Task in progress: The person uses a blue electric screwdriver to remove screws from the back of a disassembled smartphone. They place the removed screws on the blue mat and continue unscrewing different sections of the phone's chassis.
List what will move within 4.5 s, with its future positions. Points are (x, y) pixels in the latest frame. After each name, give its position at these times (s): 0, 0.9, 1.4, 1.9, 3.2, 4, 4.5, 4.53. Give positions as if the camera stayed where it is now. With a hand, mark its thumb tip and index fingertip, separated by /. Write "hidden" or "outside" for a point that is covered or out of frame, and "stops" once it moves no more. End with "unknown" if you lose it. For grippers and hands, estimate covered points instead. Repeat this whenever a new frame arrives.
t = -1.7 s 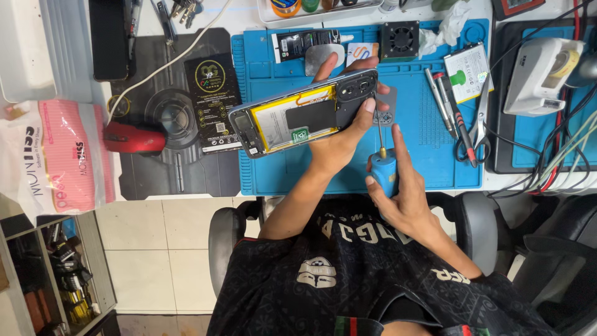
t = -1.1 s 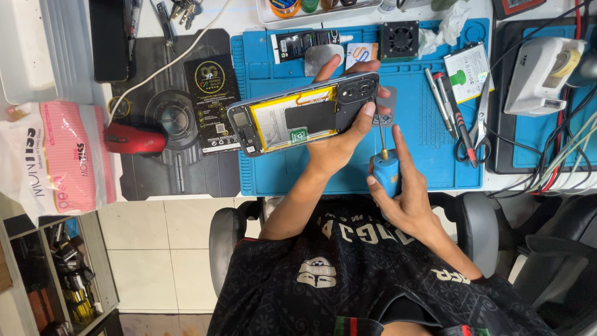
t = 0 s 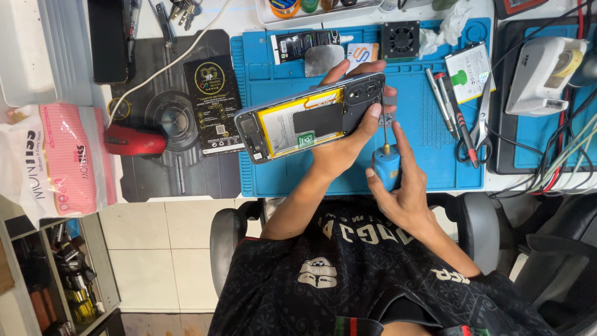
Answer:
opened smartphone with exposed battery: (311, 118) (314, 121) (309, 121) (315, 128) (313, 135) (310, 133) (317, 134) (317, 134)
left hand: (377, 108)/(348, 63) (381, 114)/(354, 70) (377, 112)/(348, 70) (381, 113)/(354, 76) (377, 111)/(350, 76) (376, 111)/(348, 77) (380, 112)/(355, 78) (380, 112)/(355, 78)

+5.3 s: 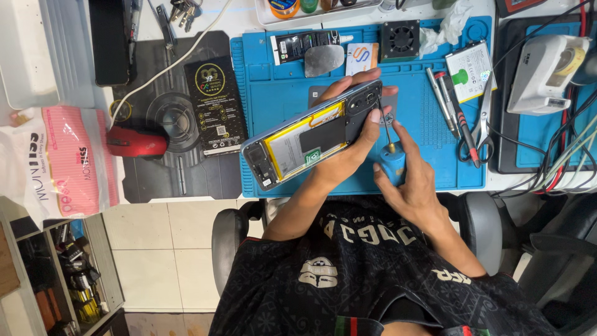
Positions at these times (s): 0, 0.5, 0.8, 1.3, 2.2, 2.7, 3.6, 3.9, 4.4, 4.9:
opened smartphone with exposed battery: (312, 134) (312, 131) (315, 133) (320, 132) (319, 120) (319, 129) (322, 127) (320, 115) (311, 129) (320, 140)
blue electric screwdriver: (393, 161) (400, 161) (393, 161) (397, 156) (404, 154) (400, 158) (399, 154) (403, 151) (395, 161) (390, 163)
left hand: (377, 114)/(351, 78) (377, 115)/(353, 76) (379, 115)/(356, 76) (383, 119)/(362, 80) (380, 121)/(365, 75) (382, 120)/(366, 78) (384, 121)/(368, 78) (381, 120)/(368, 75) (376, 114)/(355, 76) (384, 119)/(363, 85)
right hand: (377, 167)/(398, 121) (383, 166)/(405, 121) (379, 168)/(398, 123) (380, 162)/(403, 116) (390, 160)/(410, 115) (382, 164)/(405, 120) (381, 157)/(408, 116) (384, 154)/(411, 114) (379, 167)/(399, 124) (374, 168)/(398, 126)

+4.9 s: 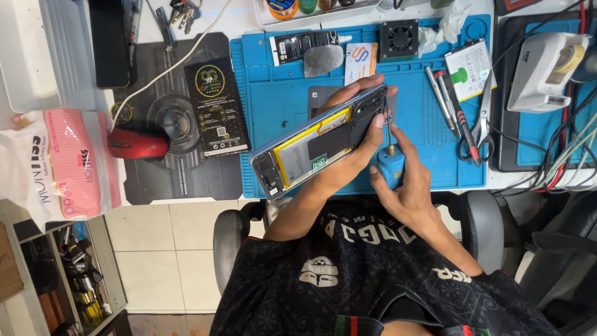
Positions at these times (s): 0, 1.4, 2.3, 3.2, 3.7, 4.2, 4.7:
blue electric screwdriver: (391, 163) (393, 164) (390, 166) (407, 159) (401, 158) (410, 152) (414, 149)
left hand: (383, 119)/(362, 86) (381, 122)/(353, 88) (385, 124)/(360, 95) (384, 126)/(362, 95) (385, 126)/(362, 96) (385, 130)/(369, 92) (385, 132)/(372, 98)
right hand: (375, 168)/(398, 127) (376, 169)/(397, 130) (372, 170)/(394, 131) (389, 164)/(409, 122) (385, 164)/(403, 121) (392, 157)/(413, 113) (397, 152)/(418, 108)

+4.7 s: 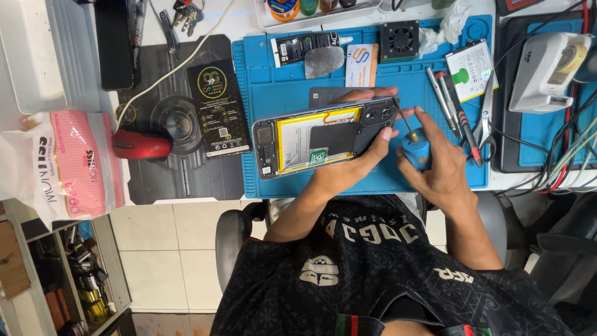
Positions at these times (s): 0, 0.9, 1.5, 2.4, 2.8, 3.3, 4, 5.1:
opened smartphone with exposed battery: (324, 137) (325, 151) (319, 151) (324, 151) (316, 147) (321, 148) (319, 143) (311, 142)
blue electric screwdriver: (416, 149) (397, 164) (390, 167) (402, 159) (408, 156) (404, 157) (416, 152) (434, 145)
left hand: (387, 133)/(373, 98) (389, 134)/(365, 103) (383, 128)/(354, 101) (388, 129)/(364, 100) (382, 127)/(353, 94) (384, 127)/(362, 98) (384, 132)/(367, 98) (378, 131)/(356, 93)
right hand: (399, 153)/(420, 108) (375, 167)/(402, 128) (373, 172)/(395, 130) (384, 160)/(408, 119) (389, 160)/(410, 119) (390, 163)/(408, 119) (399, 156)/(419, 114) (415, 144)/(441, 105)

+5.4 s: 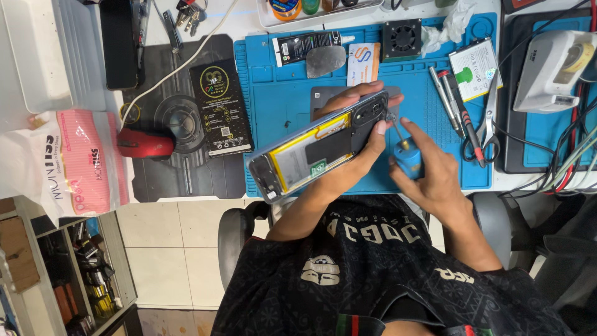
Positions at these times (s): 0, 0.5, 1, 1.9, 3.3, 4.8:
opened smartphone with exposed battery: (319, 147) (322, 155) (325, 158) (328, 160) (329, 158) (324, 154)
blue electric screwdriver: (407, 157) (398, 164) (396, 167) (393, 173) (405, 165) (408, 164)
left hand: (383, 126)/(361, 94) (386, 129)/(355, 109) (387, 131)/(360, 114) (384, 127)/(351, 113) (391, 135)/(364, 112) (389, 131)/(358, 107)
right hand: (392, 163)/(406, 121) (380, 168)/(398, 131) (379, 174)/(395, 132) (376, 183)/(385, 139) (391, 172)/(404, 128) (391, 171)/(408, 123)

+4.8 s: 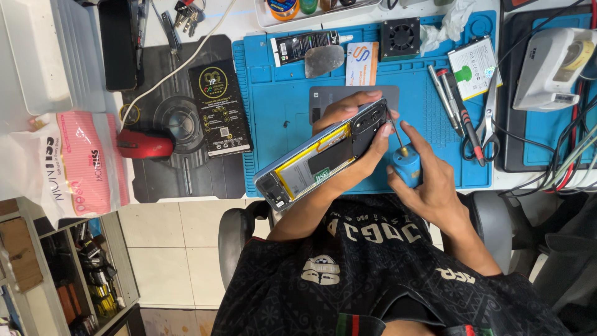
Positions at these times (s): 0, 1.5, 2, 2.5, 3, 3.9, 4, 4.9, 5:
opened smartphone with exposed battery: (322, 154) (321, 150) (320, 149) (317, 148) (319, 152) (343, 159) (344, 158) (337, 177) (337, 177)
blue electric screwdriver: (407, 164) (415, 159) (417, 157) (437, 145) (402, 158) (412, 159) (413, 158) (412, 142) (415, 143)
left hand: (387, 131)/(355, 107) (390, 137)/(362, 104) (388, 138)/(361, 103) (384, 144)/(362, 107) (360, 153)/(349, 123) (328, 185)/(301, 134) (325, 184)/(303, 136) (338, 147)/(345, 123) (340, 136)/(341, 128)
right hand: (390, 171)/(407, 123) (400, 164)/(417, 118) (400, 163)/(419, 116) (418, 150)/(442, 102) (376, 156)/(392, 123) (385, 154)/(400, 127) (386, 154)/(400, 129) (401, 166)/(390, 128) (405, 165)/(394, 126)

